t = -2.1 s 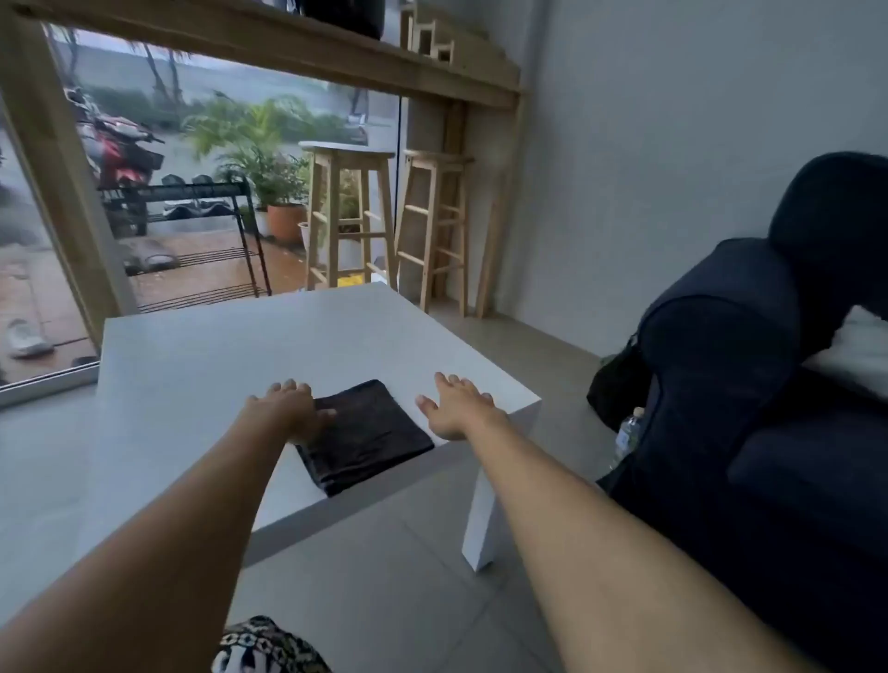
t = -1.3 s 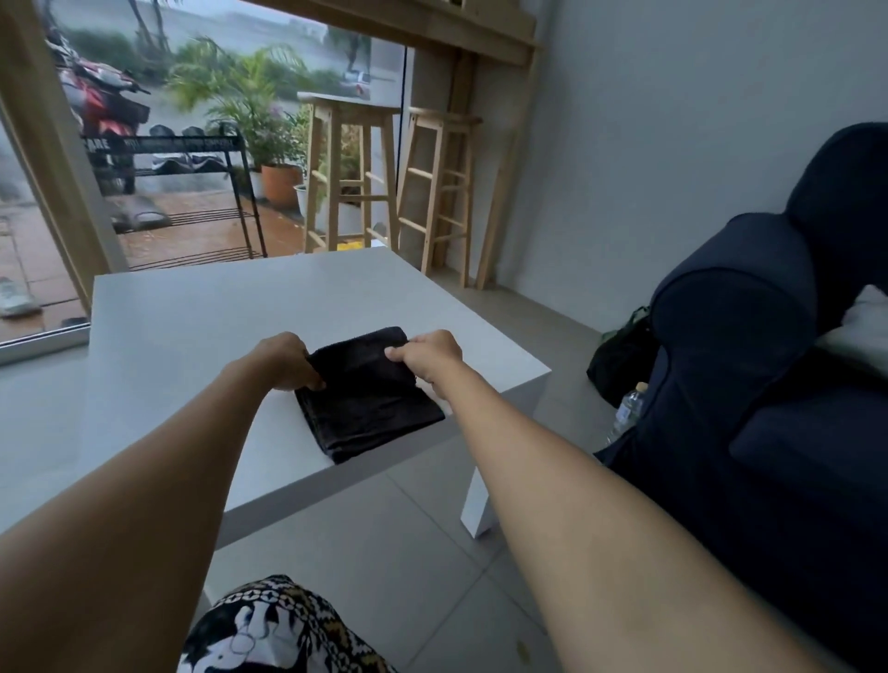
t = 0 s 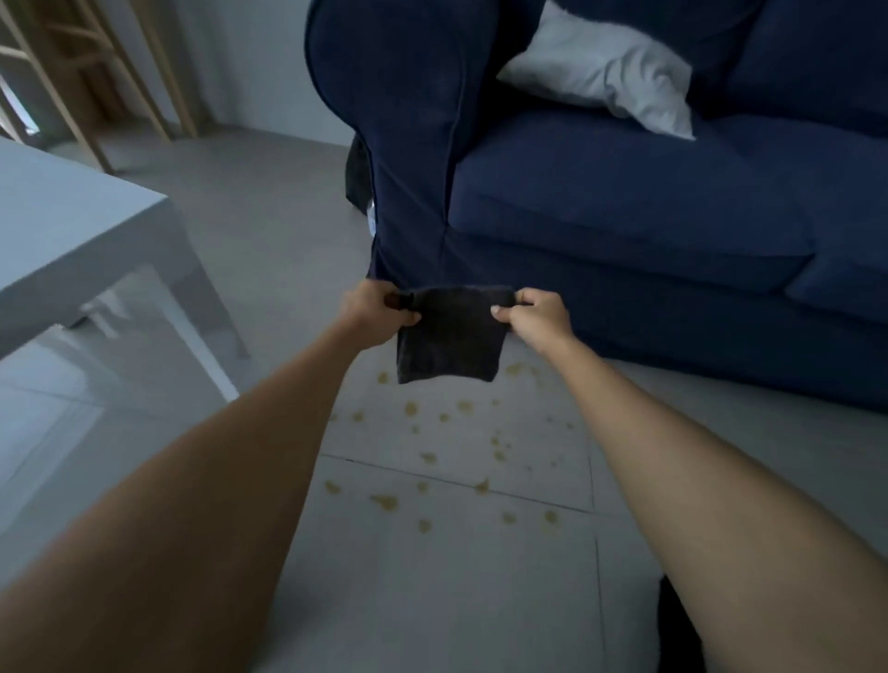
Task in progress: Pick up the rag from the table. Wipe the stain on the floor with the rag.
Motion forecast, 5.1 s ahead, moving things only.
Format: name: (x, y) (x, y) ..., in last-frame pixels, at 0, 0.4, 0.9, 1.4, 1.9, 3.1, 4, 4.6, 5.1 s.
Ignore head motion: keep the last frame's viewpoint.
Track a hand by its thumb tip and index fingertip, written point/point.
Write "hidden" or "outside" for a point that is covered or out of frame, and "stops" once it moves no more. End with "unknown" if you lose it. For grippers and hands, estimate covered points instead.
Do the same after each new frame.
dark folded rag: (452, 332) (452, 383) (454, 363) (449, 364) (454, 355) (401, 358) (365, 400) (397, 420) (473, 459)
left hand: (419, 318)/(402, 316) (424, 369)/(415, 363) (431, 337)/(424, 332) (412, 332)/(408, 325) (341, 351)/(333, 332) (322, 378)/(319, 357) (302, 409)/(303, 388) (302, 411)/(303, 392) (389, 396)/(390, 376)
right hand: (490, 311)/(499, 316) (482, 371)/(489, 374) (480, 341)/(484, 340) (440, 344)/(449, 336) (425, 349)/(442, 327) (373, 353)/(394, 336) (334, 404)/(342, 375) (366, 423)/(378, 394) (452, 460)/(458, 429)

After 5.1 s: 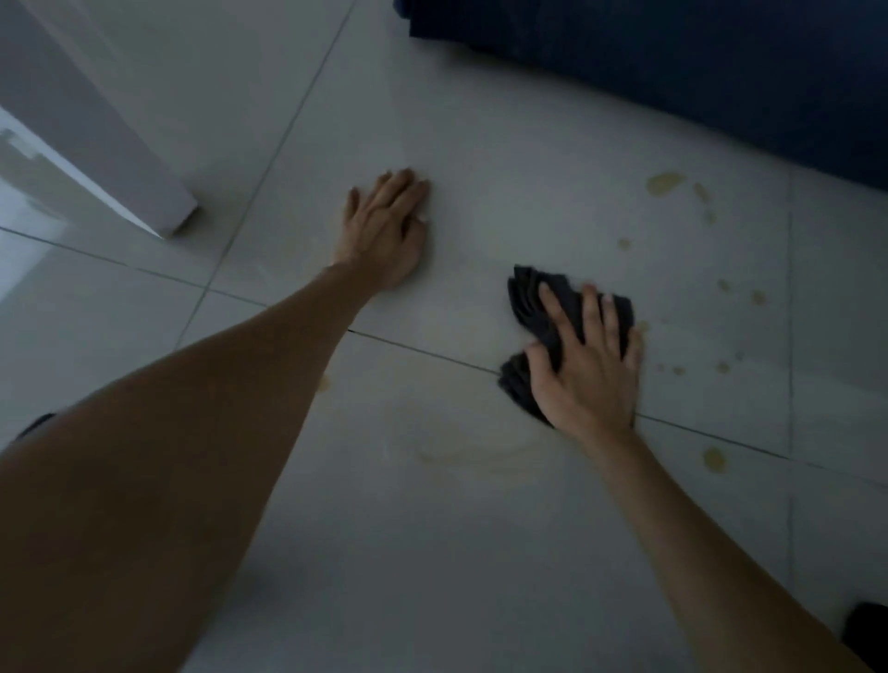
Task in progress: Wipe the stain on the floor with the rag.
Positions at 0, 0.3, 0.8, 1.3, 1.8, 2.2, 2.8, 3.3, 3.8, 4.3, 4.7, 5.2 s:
dark folded rag: (566, 344) (546, 386) (616, 278) (725, 277) (740, 286) (710, 210) (488, 121) (402, 123) (576, 163) (791, 228) (807, 269) (651, 230)
left hand: (421, 215)/(423, 178) (443, 216)/(439, 173) (447, 216)/(440, 176) (447, 217)/(438, 177) (371, 215)/(355, 174) (357, 218)/(342, 173) (356, 218)/(342, 171) (356, 212)/(343, 163) (427, 235)/(414, 191) (445, 241)/(426, 191) (444, 243)/(426, 194) (312, 273)/(309, 224)
right hand: (535, 345)/(550, 288) (515, 397)/(518, 335) (580, 271)/(602, 225) (707, 252)/(736, 224) (718, 269)/(742, 237) (690, 184)/(729, 170) (458, 96)/(492, 68) (366, 120)/(365, 72) (539, 158)/(566, 114) (758, 218)/(798, 190) (771, 251)/(813, 234) (610, 209)/(650, 187)

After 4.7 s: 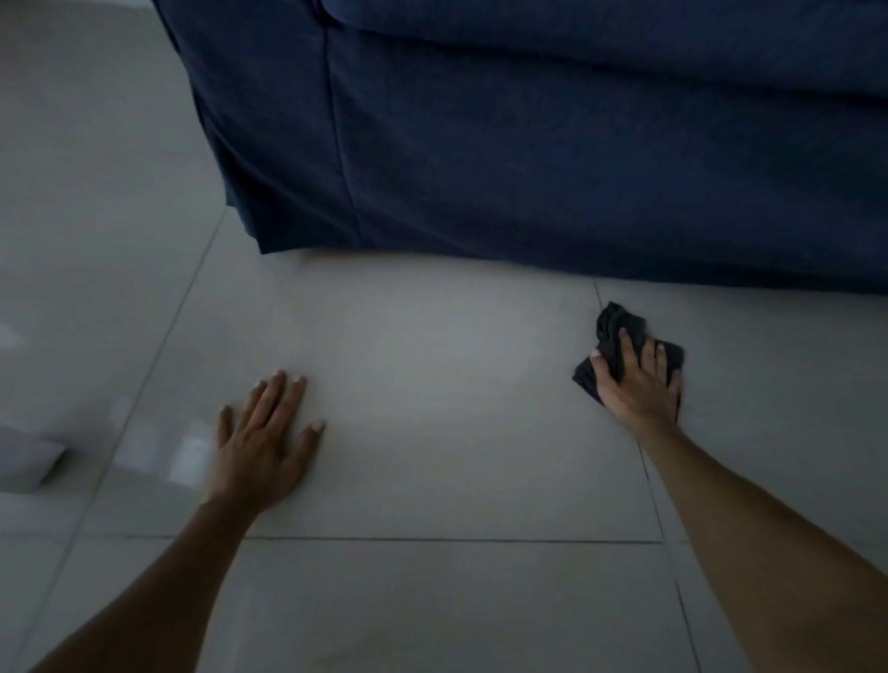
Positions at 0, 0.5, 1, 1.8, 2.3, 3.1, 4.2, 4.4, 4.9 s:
dark folded rag: (629, 361) (498, 360) (307, 337) (404, 388) (602, 403) (525, 464) (229, 491) (306, 495) (519, 487)
left hand: (315, 424)/(297, 377) (187, 488)/(184, 435) (186, 486)/(179, 432) (189, 490)/(178, 434) (191, 491)/(179, 433) outside/(100, 654) outside/(103, 649) outside/(144, 660) outside
right hand: (596, 354)/(625, 331) (459, 352)/(490, 324) (255, 335)/(289, 300) (377, 394)/(386, 349) (580, 404)/(599, 370) (486, 459)/(518, 422) (187, 514)/(197, 451) (269, 512)/(279, 451) (498, 496)/(509, 444)

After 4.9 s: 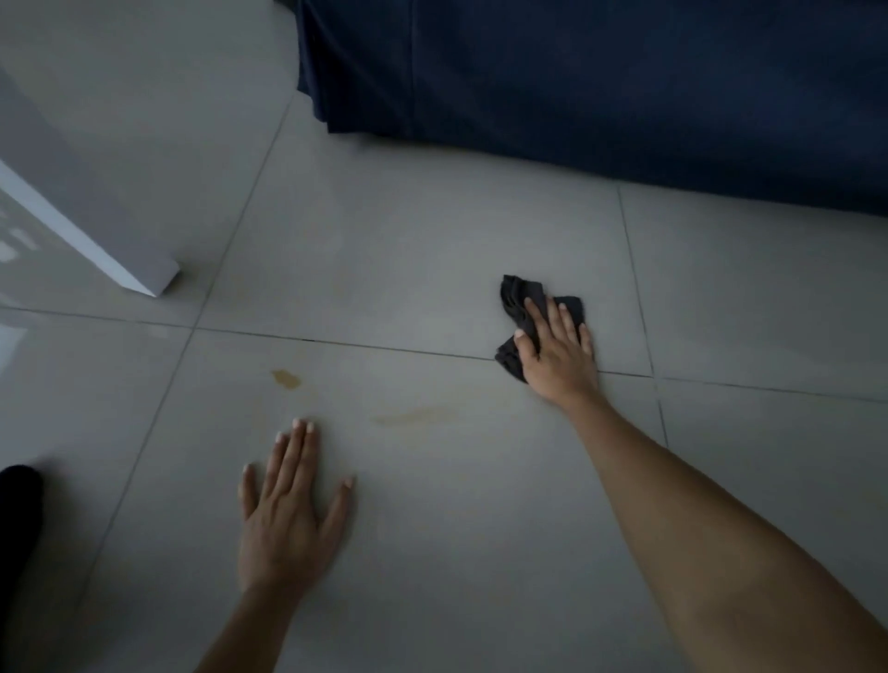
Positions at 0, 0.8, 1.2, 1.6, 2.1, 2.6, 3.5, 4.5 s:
dark folded rag: (538, 329) (671, 403) (566, 385) (419, 340) (277, 330) (350, 377) (650, 427) (390, 404)
left hand: (346, 484)/(310, 431) (333, 496)/(306, 436) (288, 519)/(275, 460) (283, 514)/(263, 458) (283, 513)/(263, 457) (281, 513)/(257, 453) (284, 517)/(262, 457) (248, 543)/(222, 488)
right hand: (520, 333)/(532, 298) (643, 393)/(672, 374) (535, 377)/(566, 351) (385, 335)/(415, 302) (236, 343)/(254, 299) (319, 388)/(326, 342) (629, 427)/(654, 400) (352, 404)/(387, 365)

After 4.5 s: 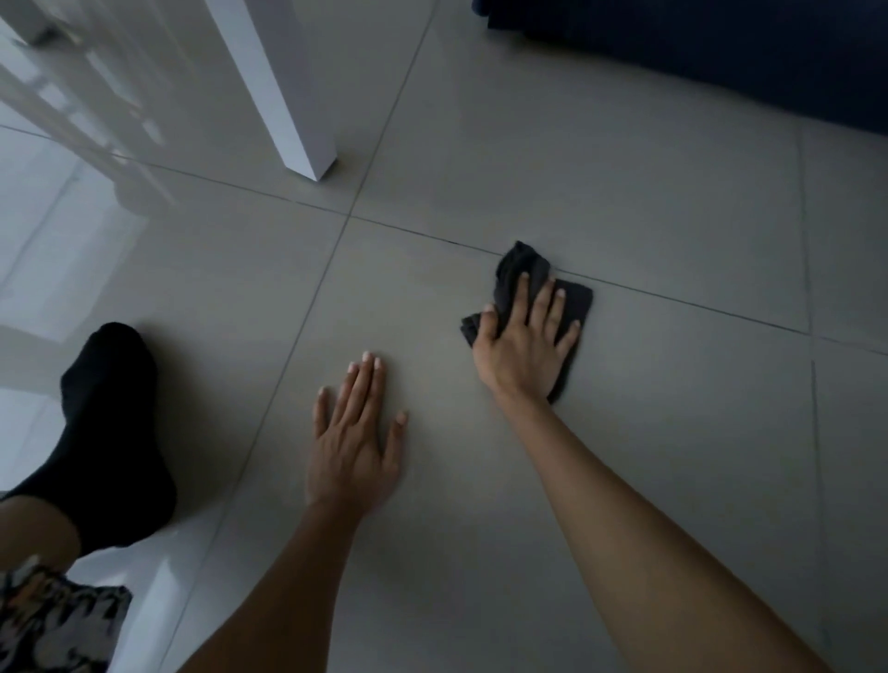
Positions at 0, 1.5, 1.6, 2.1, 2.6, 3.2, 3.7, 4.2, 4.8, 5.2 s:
dark folded rag: (529, 316) (773, 470) (769, 484) (590, 443) (504, 472) (754, 502) (752, 567) (521, 490) (514, 528) (712, 594)
left hand: (397, 413)/(374, 363) (411, 482)/(398, 422) (410, 479)/(398, 422) (399, 474)/(387, 419) (394, 472)/(386, 417) (399, 474)/(387, 420) (365, 495)/(335, 429) (347, 485)/(331, 427) (355, 515)/(340, 455) (367, 573)/(353, 505)
right hand: (493, 310)/(529, 278) (745, 465)/(782, 442) (736, 471)/(778, 453) (549, 430)/(589, 396) (475, 490)/(481, 431) (730, 509)/(748, 462) (710, 552)/(760, 528) (480, 484)/(522, 440) (486, 551)/(496, 486) (683, 606)/(709, 556)

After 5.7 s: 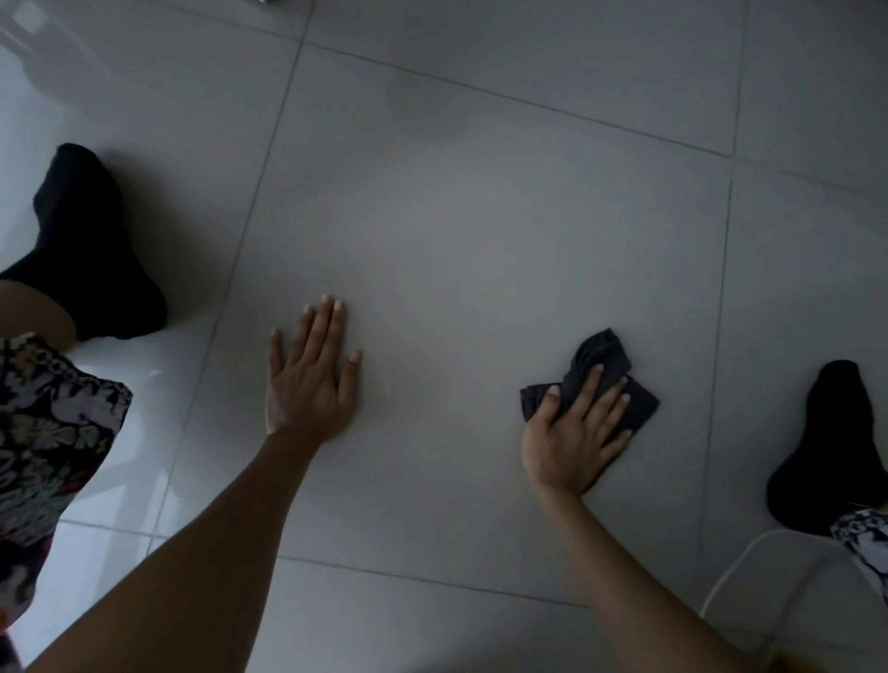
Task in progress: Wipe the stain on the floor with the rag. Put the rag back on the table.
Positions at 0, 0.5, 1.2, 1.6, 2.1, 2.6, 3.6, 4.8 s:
dark folded rag: (590, 402) (464, 362) (426, 378) (435, 383) (436, 390) (467, 354) hidden hidden
left hand: (351, 353)/(335, 306) (349, 353)/(333, 306) (347, 353)/(333, 302) (415, 326)/(399, 295) (381, 359)/(368, 339) (419, 357)/(396, 326) unknown
right hand: (558, 393)/(601, 372) (426, 366)/(456, 326) (404, 398)/(411, 338) (455, 342)/(446, 286) (465, 355)/(466, 346) (518, 341)/(526, 330) unknown

